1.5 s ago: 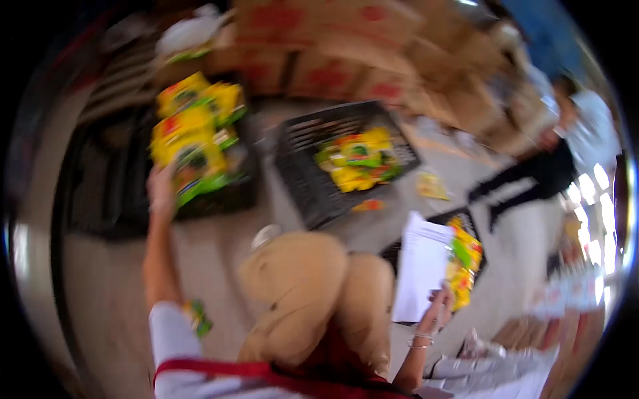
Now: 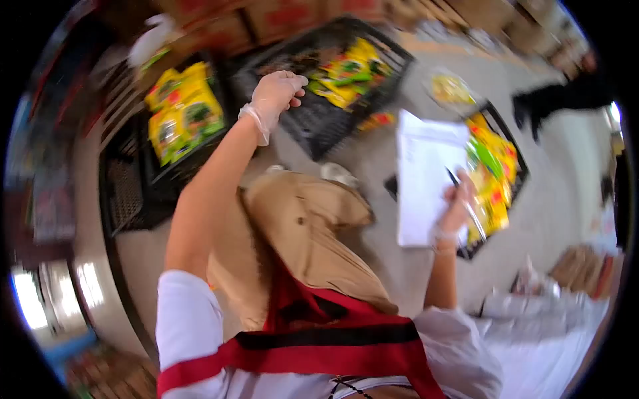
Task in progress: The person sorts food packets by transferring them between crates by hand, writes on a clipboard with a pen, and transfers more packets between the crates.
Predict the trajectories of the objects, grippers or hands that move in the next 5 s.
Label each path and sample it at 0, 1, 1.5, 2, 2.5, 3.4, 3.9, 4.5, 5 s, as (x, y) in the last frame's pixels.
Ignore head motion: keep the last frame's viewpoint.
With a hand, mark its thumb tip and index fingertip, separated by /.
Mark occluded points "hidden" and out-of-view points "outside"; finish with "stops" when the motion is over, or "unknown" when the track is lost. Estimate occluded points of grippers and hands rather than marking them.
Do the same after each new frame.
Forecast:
black and clear pen: (466, 204) (435, 176) (461, 187) (445, 180) (446, 174) (446, 175) (447, 174) (446, 174) (441, 176)
white paper pad: (432, 180) (426, 173) (456, 179) (440, 182) (437, 184) (435, 182) stops
left hand: (305, 79)/(303, 84) (387, 174)/(395, 183) (413, 174)/(420, 182) (403, 173)/(412, 177) (398, 177)/(408, 181) (400, 170)/(409, 175) (400, 169)/(407, 173) (401, 169)/(410, 174) (399, 173)/(407, 180)
right hand: (465, 183)/(458, 172) (421, 165)/(423, 165) (444, 167)/(443, 168) (429, 163)/(431, 167) stops

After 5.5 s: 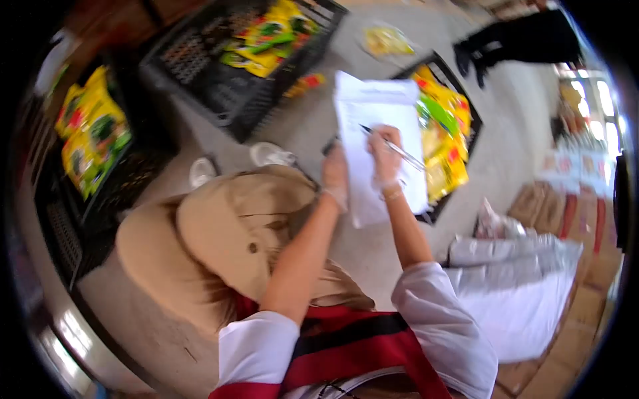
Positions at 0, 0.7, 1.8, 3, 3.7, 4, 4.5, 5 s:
black and clear pen: (393, 148) (385, 148) hidden (386, 146) (389, 145) (393, 146) (392, 141) (399, 134)
left hand: (347, 151)/(351, 150) (352, 141)/(349, 136) (353, 142)/(351, 136) (351, 151)/(349, 133) (352, 145)/(347, 135) (362, 151)/(366, 145) (352, 150)/(355, 140) (353, 152)/(356, 145)
right hand: (375, 136)/(377, 133) (362, 135)/(368, 132) unknown

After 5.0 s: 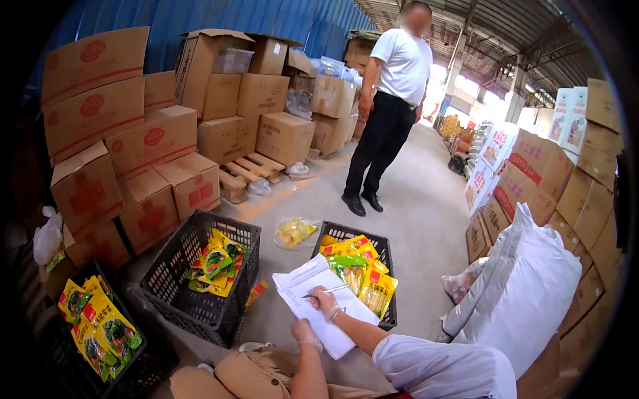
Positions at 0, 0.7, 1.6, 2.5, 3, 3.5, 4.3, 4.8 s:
left hand: (307, 318)/(306, 313) (307, 319)/(306, 313) (306, 321)/(306, 316) (299, 319)/(302, 316) (289, 321)/(290, 318) (290, 322)/(295, 317) (299, 322)/(308, 324) (291, 323)/(295, 325)

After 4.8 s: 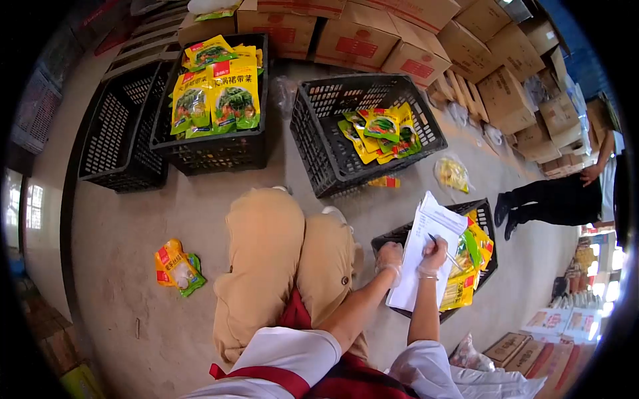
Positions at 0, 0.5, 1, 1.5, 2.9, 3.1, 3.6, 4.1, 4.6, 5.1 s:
black and clear pen: (445, 252) (444, 253) (439, 256) (433, 260) stops
left hand: (399, 242)/(397, 245) (399, 233)/(397, 244) (407, 232)/(414, 243) (417, 247)/(415, 243) (409, 252)/(406, 248) (412, 248)/(409, 242) (411, 250)/(410, 245) (416, 247)/(416, 243) stops
right hand: (441, 237)/(436, 240) (440, 239)/(435, 240) (431, 242)/(433, 243) (423, 244)/(427, 243) stops

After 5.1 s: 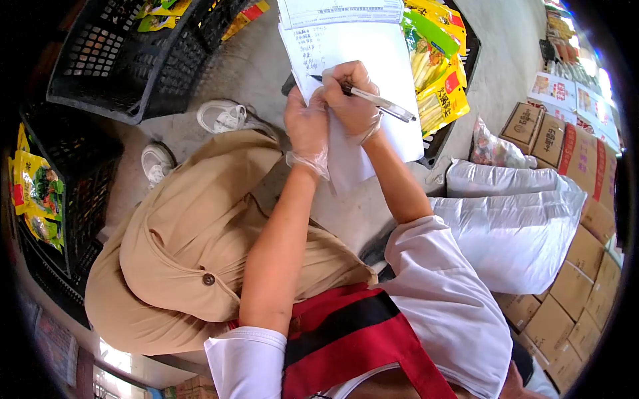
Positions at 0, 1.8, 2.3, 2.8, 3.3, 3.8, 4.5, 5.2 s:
left hand: (319, 92)/(317, 81) (316, 99)/(312, 94) (323, 88)/(313, 86) (322, 90)/(318, 82) stops
right hand: (325, 82)/(334, 77) (326, 88)/(335, 88) (341, 75)/(343, 76) (331, 77)/(341, 76) (328, 83)/(339, 76) (330, 83)/(340, 77) stops

